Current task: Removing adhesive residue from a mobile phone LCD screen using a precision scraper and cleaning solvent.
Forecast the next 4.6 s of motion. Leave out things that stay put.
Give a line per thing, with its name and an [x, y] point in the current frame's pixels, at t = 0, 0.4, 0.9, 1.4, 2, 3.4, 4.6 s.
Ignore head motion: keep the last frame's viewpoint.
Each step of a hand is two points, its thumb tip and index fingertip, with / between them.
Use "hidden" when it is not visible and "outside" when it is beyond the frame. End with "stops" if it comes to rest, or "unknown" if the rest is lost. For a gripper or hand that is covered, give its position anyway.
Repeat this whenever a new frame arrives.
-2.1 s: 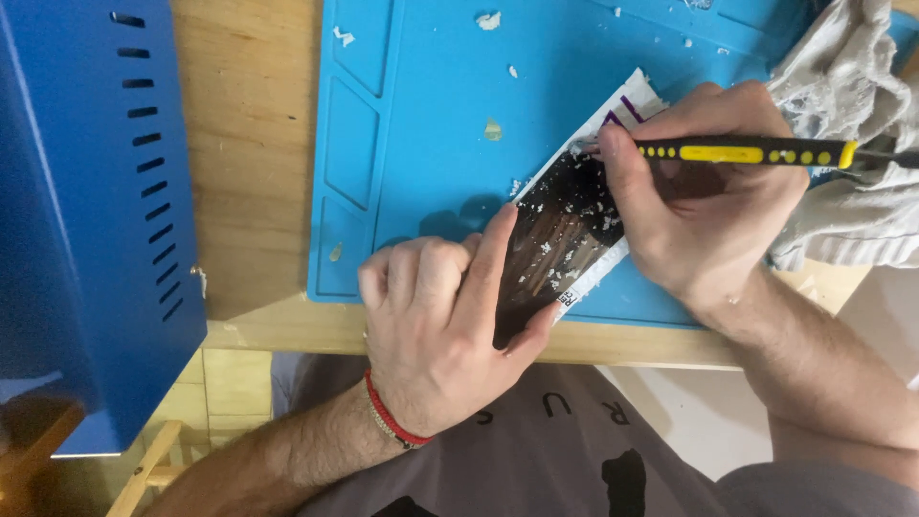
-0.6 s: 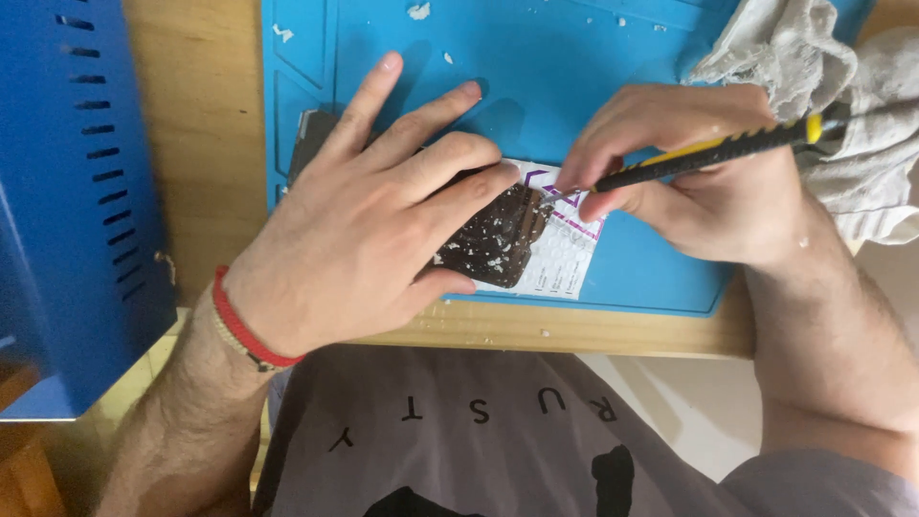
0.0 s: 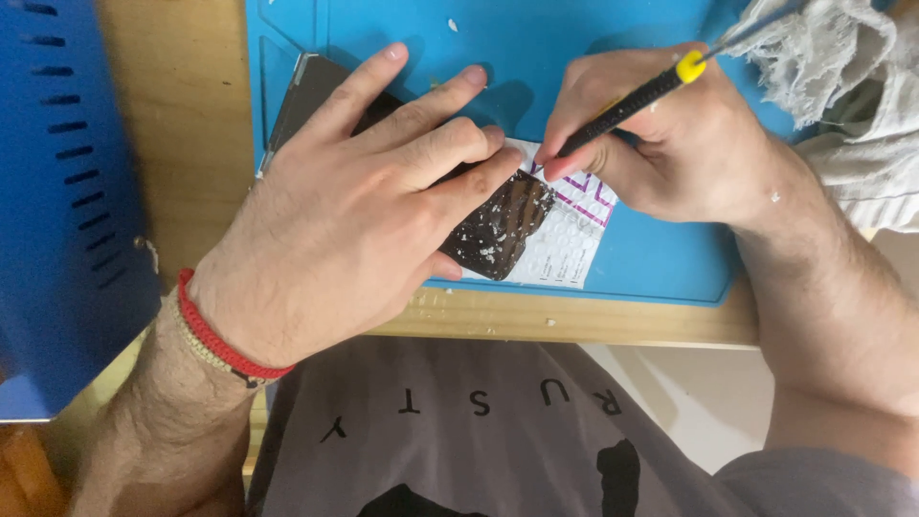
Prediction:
black phone LCD screen: [409, 165] [405, 164] [400, 162] [395, 162] [395, 159] [391, 152] [385, 157]
yellow and black precision scraper: [632, 103] [626, 126] [607, 138] [635, 117] [620, 124] [606, 114] [608, 226]
left hand: [449, 264]/[511, 153] [452, 256]/[509, 149] [449, 253]/[505, 153] [451, 254]/[502, 152] [448, 246]/[506, 153] [423, 210]/[499, 164] [451, 261]/[484, 144]
right hand: [554, 146]/[546, 167] [558, 159]/[554, 188] [556, 153]/[555, 191] [568, 118]/[556, 175] [555, 141]/[555, 184] [540, 134]/[537, 186] [485, 232]/[494, 221]

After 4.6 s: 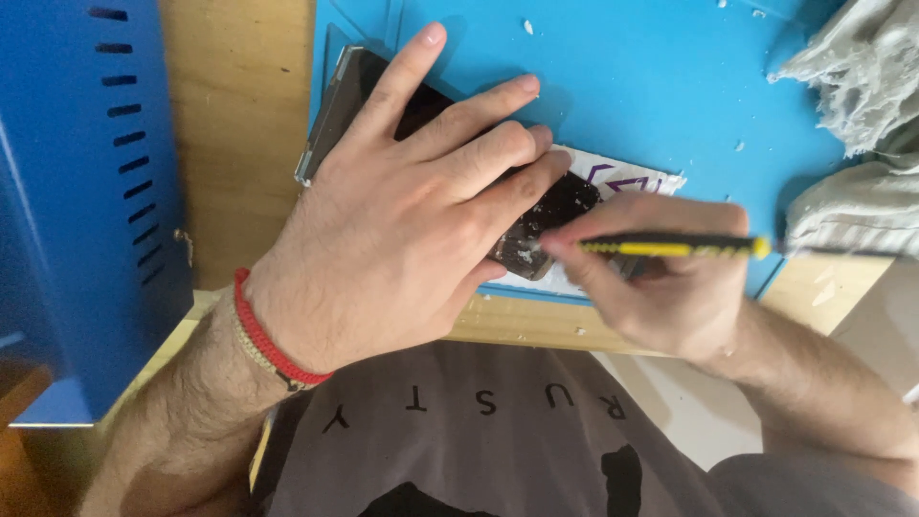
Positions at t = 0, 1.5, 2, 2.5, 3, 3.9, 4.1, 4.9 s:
black phone LCD screen: [445, 161] [536, 217] [533, 212] [536, 215] [538, 214] [549, 242] stops
yellow and black precision scraper: [675, 247] [771, 176] [670, 251] [761, 197] [680, 250] [830, 180] [755, 195] [771, 172]
left hand: [500, 269]/[554, 156] [579, 243]/[503, 158] [538, 257]/[503, 158] [578, 236]/[499, 157] [552, 248]/[509, 162] [561, 284]/[573, 183] [559, 278]/[570, 178] [557, 278]/[564, 177]
right hand: [542, 243]/[552, 233] [619, 155]/[649, 159] [549, 234]/[561, 238] [612, 173]/[636, 177] [558, 218]/[567, 230] [662, 210]/[681, 194] [646, 236]/[648, 220] [626, 191]/[643, 176]

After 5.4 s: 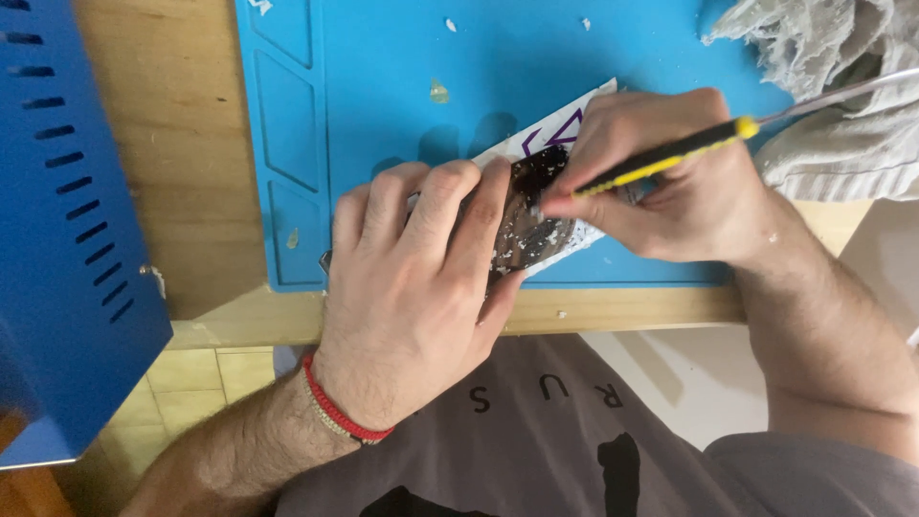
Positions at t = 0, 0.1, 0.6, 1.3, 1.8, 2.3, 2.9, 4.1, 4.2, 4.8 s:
black phone LCD screen: [488, 230] [487, 229] [504, 219] [463, 235] [469, 225] [492, 213] [493, 205] [490, 227] [501, 229] [514, 233]
yellow and black precision scraper: [668, 159] [667, 150] [619, 208] [670, 248] [649, 236] [546, 318] [545, 321] [859, 112] [765, 73] outside
small frayed grey rag: [797, 40] [797, 40] [797, 40] [797, 40] [797, 40] [797, 40] [797, 40] [797, 40] [797, 40] outside
left hand: [514, 265]/[496, 165] [514, 268]/[499, 169] [517, 263]/[493, 174] [472, 280]/[427, 194] [473, 291]/[413, 193] [477, 301]/[408, 209] [465, 291]/[419, 210] [497, 298]/[429, 208] [493, 293]/[441, 205] [506, 294]/[459, 196]
right hand: [541, 207]/[558, 198] [535, 195]/[552, 180] [509, 255]/[530, 242] [556, 214]/[585, 216] [537, 198]/[565, 203] [449, 294]/[459, 293] [444, 297]/[451, 297] [740, 158]/[735, 158] [691, 147]/[741, 135] outside

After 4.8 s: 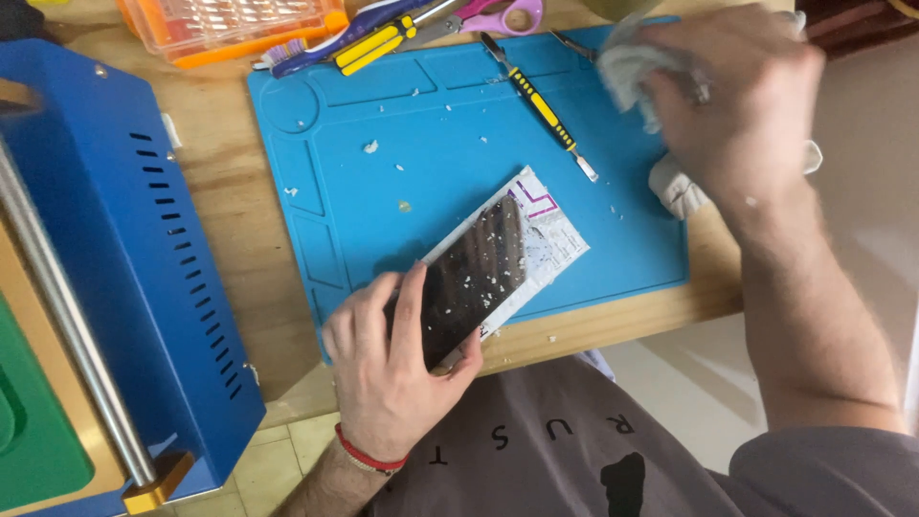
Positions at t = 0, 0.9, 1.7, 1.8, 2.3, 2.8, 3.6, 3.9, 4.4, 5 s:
black phone LCD screen: [462, 280] [471, 267] [479, 278] [475, 279] [480, 262] [476, 282] [474, 282] [472, 281] [472, 269] [466, 269]
small frayed grey rag: [639, 69] [450, 282] [628, 156] [548, 195] [441, 276] [589, 166] [557, 166] [569, 153] [582, 130] [598, 101]
left hand: [471, 323]/[418, 266] [477, 315]/[413, 265] [465, 332]/[413, 264] [464, 331]/[411, 265] [468, 332]/[410, 267] [468, 330]/[413, 265] [468, 331]/[414, 264] [465, 331]/[411, 264] [467, 345]/[383, 272] [329, 439]/[297, 338]
right hand: [658, 72]/[645, 36] [459, 305]/[444, 284] [621, 141]/[615, 166] [541, 215]/[522, 209] [437, 290]/[426, 278] [578, 179]/[576, 165] [547, 193]/[534, 174] [586, 153]/[579, 154] unknown

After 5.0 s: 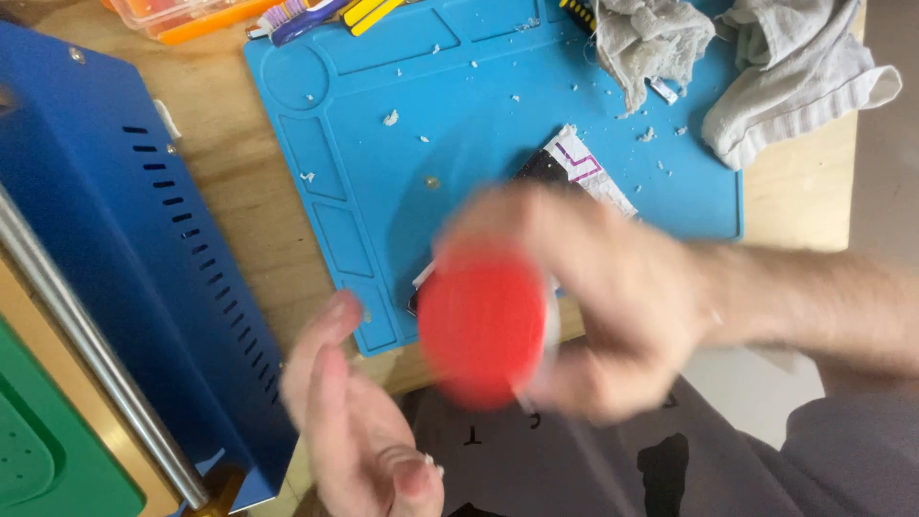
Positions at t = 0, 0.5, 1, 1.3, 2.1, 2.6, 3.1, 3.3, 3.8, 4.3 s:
solvent bottle with green and orange label: [528, 323] [620, 434] [600, 402] [591, 401] [596, 285] [630, 247] [617, 246] [610, 302] [597, 344] [622, 421]
red bottle cap: [481, 323] [529, 383] [570, 436] [563, 414] [392, 331] [391, 319] [433, 327] [500, 327] [550, 335] [597, 412]
left hand: [408, 471]/[355, 359] [639, 466]/[641, 483] [636, 431]/[529, 335] [534, 378]/[526, 346] [449, 358]/[359, 315] [447, 329]/[365, 301] [470, 340]/[437, 318] [539, 388]/[497, 308] [507, 355]/[514, 346] [672, 437]/[730, 345]
right hand: [508, 350]/[476, 308] [628, 512]/[606, 467] [571, 440]/[549, 385] [554, 432]/[560, 384] [579, 328]/[626, 254] [612, 290]/[649, 209] [613, 296]/[643, 222] [643, 336]/[638, 265] [586, 385]/[631, 332] [651, 361]/[556, 341]

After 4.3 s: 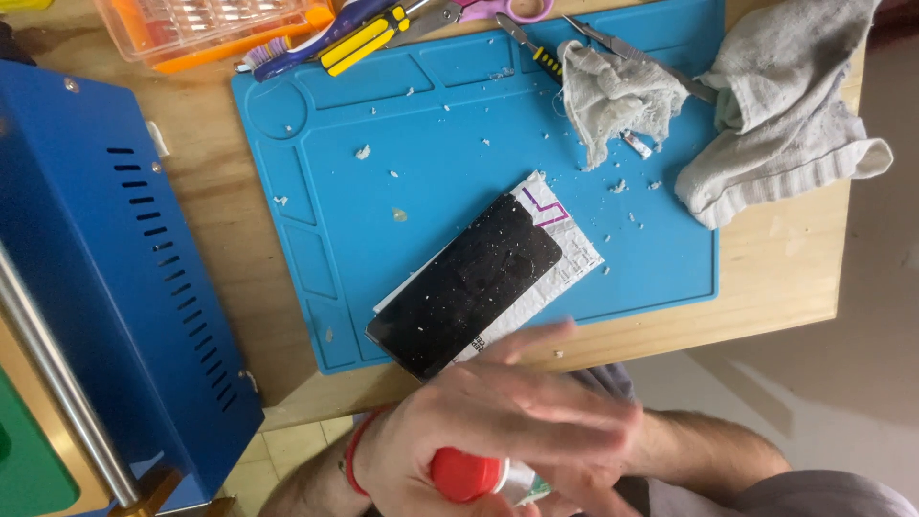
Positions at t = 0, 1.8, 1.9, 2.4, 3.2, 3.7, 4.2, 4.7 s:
small frayed grey rag: [617, 98] [875, 279] [814, 275] [583, 408] [536, 340] [569, 418] [615, 376] [532, 291]
left hand: [522, 510]/[613, 421] [413, 69]/[332, 3] [462, 117]/[390, 55] [521, 421]/[523, 428] [488, 374]/[488, 360] [527, 390]/[531, 377] [575, 418]/[560, 397] [458, 333]/[394, 280]
right hand: [569, 417]/[495, 380] [886, 240]/[898, 252] [752, 282]/[790, 243] [566, 436]/[545, 394] [580, 449]/[614, 363] [605, 358]/[594, 386] [590, 366]/[580, 371] [541, 333]/[505, 294]

